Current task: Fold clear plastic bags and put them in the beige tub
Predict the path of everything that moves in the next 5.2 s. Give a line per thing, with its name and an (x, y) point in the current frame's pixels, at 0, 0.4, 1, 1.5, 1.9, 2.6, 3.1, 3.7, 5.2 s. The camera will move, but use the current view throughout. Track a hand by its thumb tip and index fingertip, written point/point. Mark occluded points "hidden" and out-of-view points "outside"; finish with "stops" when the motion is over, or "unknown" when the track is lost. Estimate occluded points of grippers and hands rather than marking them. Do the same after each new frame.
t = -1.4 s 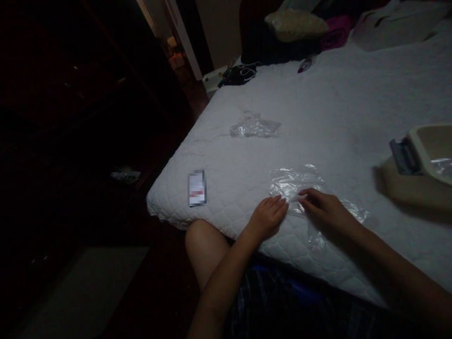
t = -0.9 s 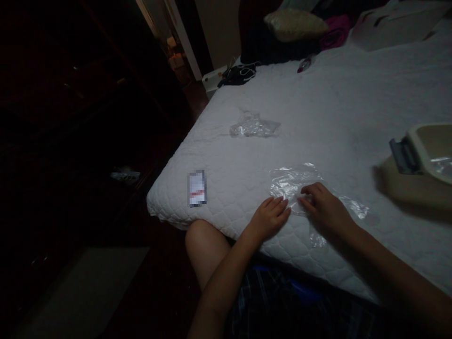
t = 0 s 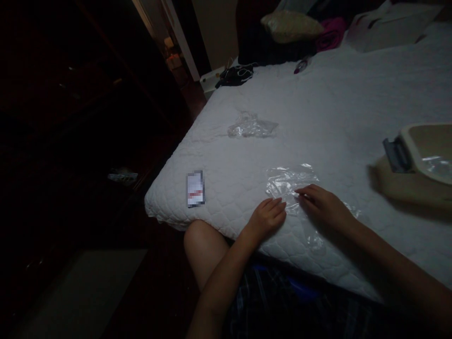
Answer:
clear plastic glove-shaped bag: (295, 187) (301, 193) (302, 195) (299, 193) (297, 190) (296, 189) (296, 185) (295, 189) (300, 193)
left hand: (283, 216)/(284, 214) (287, 221)/(292, 213) (290, 224)/(296, 217) (292, 226)/(297, 220) (293, 225)/(296, 220) (292, 226)/(296, 221) (291, 226)/(296, 220) (292, 225)/(294, 221) (295, 228)/(302, 219)

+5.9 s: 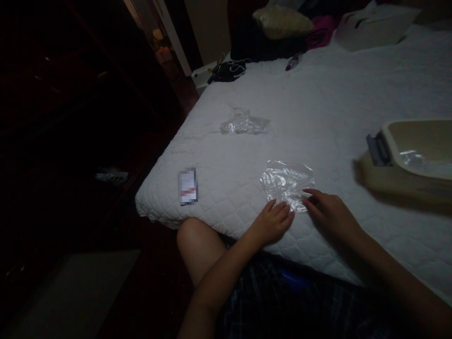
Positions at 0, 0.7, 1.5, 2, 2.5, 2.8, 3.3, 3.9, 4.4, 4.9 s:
left hand: (287, 222)/(293, 214) (288, 222)/(293, 214) (286, 222)/(292, 214) (287, 223)/(293, 217) (303, 224)/(308, 214) (302, 225)/(307, 214) (302, 226)/(307, 215) (300, 226)/(308, 219) (299, 225)/(300, 212) (299, 228)/(304, 215)
right hand: (305, 201)/(300, 192) (301, 199)/(298, 198) (294, 195)/(288, 194) (308, 191)/(300, 188) (337, 210)/(329, 204) (332, 213)/(322, 208) (319, 203)/(317, 199) (312, 203)/(312, 201) (316, 203)/(309, 200) (313, 206)/(306, 204)

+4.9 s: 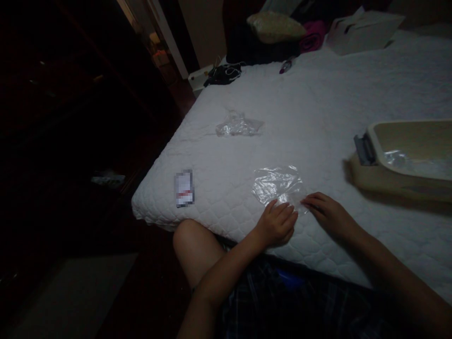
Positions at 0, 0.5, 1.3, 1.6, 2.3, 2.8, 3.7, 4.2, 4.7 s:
left hand: (293, 227)/(297, 215) (249, 192)/(253, 188) (247, 178)/(249, 181) (290, 211)/(290, 202) (293, 218)/(293, 205) (292, 219)/(294, 205) (291, 217)/(293, 203) (288, 218)/(292, 206) unknown
right hand: (305, 206)/(299, 204) (314, 187)/(312, 185) (303, 198)/(299, 199) (309, 196)/(305, 192) (310, 196)/(308, 194) (311, 195)/(312, 200) (311, 200)/(307, 198) (314, 197)/(312, 194) (312, 176)/(308, 181)

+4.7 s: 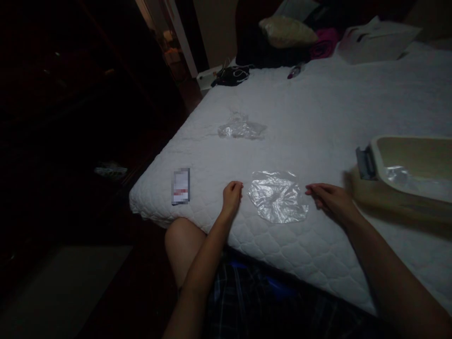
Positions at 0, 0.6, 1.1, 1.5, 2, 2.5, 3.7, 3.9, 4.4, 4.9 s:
clear plastic glove-shaped bag: (278, 197) (278, 196) (279, 202) (279, 203) (278, 202) (279, 201) (277, 202) (279, 202) (280, 207) (280, 210)
right hand: (309, 185)/(305, 189) (296, 188)/(295, 186) (297, 190)/(296, 189) (298, 192)/(296, 191) (300, 189)/(297, 187) (309, 184)/(308, 186) (300, 203)/(302, 201) (299, 203)/(301, 200) (300, 204)/(302, 202) (313, 197)/(307, 190)

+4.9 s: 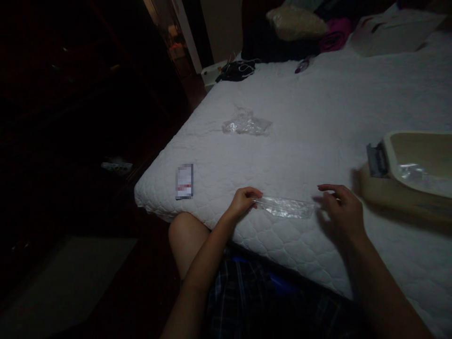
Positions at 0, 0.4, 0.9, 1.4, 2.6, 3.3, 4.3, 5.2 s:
clear plastic glove-shaped bag: (285, 207) (285, 209) (280, 205) (280, 209) (286, 208) (288, 196) stops
left hand: (260, 198)/(261, 197) (257, 199)/(262, 195) (273, 226)/(272, 204) (270, 227)/(271, 207) (290, 239)/(286, 221) (280, 205)/(281, 202) (282, 195)/(282, 194) (282, 204)/(287, 192)
right hand: (320, 194)/(313, 187) (264, 228)/(267, 206) (267, 228)/(271, 204) (279, 231)/(283, 207) (295, 215)/(285, 208) (295, 208)/(290, 204) (305, 201)/(305, 189) (297, 204)/(291, 196)

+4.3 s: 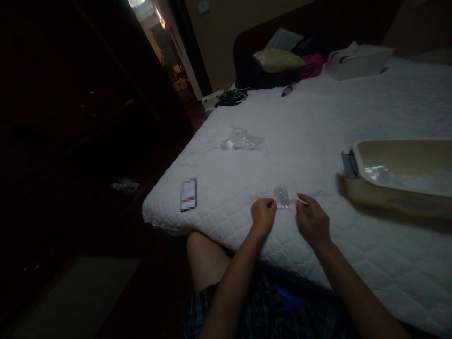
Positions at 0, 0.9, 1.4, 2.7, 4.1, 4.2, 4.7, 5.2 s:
clear plastic glove-shaped bag: (283, 199) (282, 199) (279, 201) (289, 208) outside outside (444, 189) hidden
left hand: (276, 201)/(277, 201) (277, 209)/(280, 199) (274, 201)/(274, 203) (286, 206)/(282, 209) (281, 197)/(281, 209) (282, 197)/(281, 209) (279, 198)/(279, 209) (278, 198)/(280, 210)
right hand: (295, 205)/(294, 194) (290, 209)/(284, 202) (300, 204)/(297, 198) (296, 204)/(294, 203) outside outside outside/(446, 191) (434, 165)/(428, 167)

